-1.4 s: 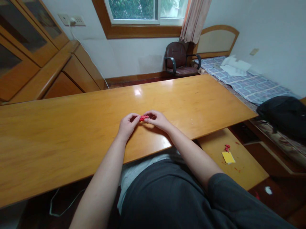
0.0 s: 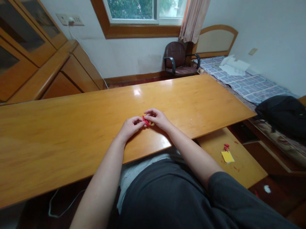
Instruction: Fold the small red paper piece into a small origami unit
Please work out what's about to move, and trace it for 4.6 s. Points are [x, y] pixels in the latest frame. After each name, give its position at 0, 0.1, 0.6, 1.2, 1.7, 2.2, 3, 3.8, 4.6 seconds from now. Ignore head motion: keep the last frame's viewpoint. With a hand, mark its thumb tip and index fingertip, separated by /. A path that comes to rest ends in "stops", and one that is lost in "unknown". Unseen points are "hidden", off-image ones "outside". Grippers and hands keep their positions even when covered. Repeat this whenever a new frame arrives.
small red folded paper: [146, 122] [144, 119] [140, 117] [143, 119] [142, 119] [144, 119] [146, 124] [146, 125] [142, 118]
left hand: [146, 123]/[145, 124] [145, 121]/[143, 123] [143, 120]/[141, 119] [143, 117]/[142, 120] [142, 117]/[141, 119] [142, 118]/[143, 123] [143, 121]/[141, 120] [143, 122]/[141, 121] [140, 118]/[138, 117]
right hand: [145, 118]/[145, 114] [145, 118]/[145, 114] [145, 118]/[146, 114] [145, 118]/[145, 116] [145, 118]/[146, 115] [146, 116]/[146, 117] [144, 120]/[145, 121] stops

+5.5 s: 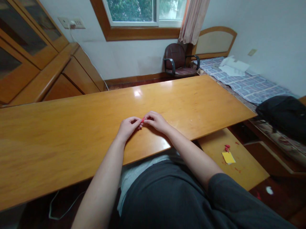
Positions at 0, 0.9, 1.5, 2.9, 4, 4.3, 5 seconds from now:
right hand: [145, 121]/[145, 122] [145, 121]/[145, 122] [145, 121]/[146, 122] [145, 120]/[146, 121] [145, 121]/[146, 119] [146, 119]/[146, 113] [145, 118]/[146, 121]

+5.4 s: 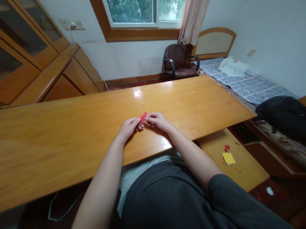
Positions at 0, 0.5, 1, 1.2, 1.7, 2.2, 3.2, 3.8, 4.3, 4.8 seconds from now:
left hand: [142, 119]/[143, 125] [144, 121]/[142, 124] [145, 123]/[143, 126] [145, 123]/[143, 126] [143, 123]/[141, 126] [143, 121]/[142, 123] [138, 117]/[137, 121] [141, 120]/[139, 118] [138, 118]/[139, 121] [141, 120]/[140, 124]

